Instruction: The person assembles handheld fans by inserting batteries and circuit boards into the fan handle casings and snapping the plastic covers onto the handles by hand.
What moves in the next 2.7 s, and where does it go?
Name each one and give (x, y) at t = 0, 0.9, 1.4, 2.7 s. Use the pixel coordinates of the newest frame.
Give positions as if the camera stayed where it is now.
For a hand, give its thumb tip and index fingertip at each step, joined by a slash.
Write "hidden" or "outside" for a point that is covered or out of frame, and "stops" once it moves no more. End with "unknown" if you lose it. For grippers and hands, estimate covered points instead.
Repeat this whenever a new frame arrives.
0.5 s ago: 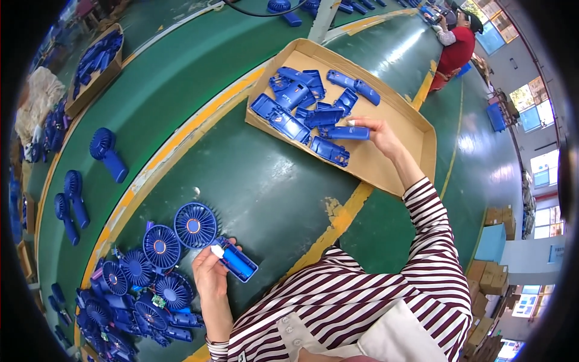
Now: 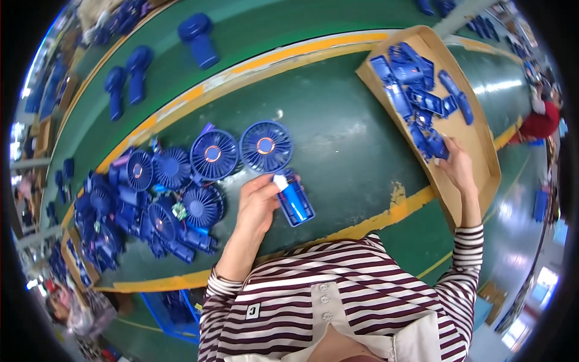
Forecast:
blue plastic handle cover: (437, 145) (297, 203) (297, 193) (299, 190)
left hand: (281, 183)/(290, 175) (269, 172)/(287, 168) (264, 167)/(289, 165) (285, 174)/(294, 166)
right hand: (441, 162)/(444, 137) (306, 225)/(302, 191) (301, 212)/(302, 175) (291, 202)/(298, 194)

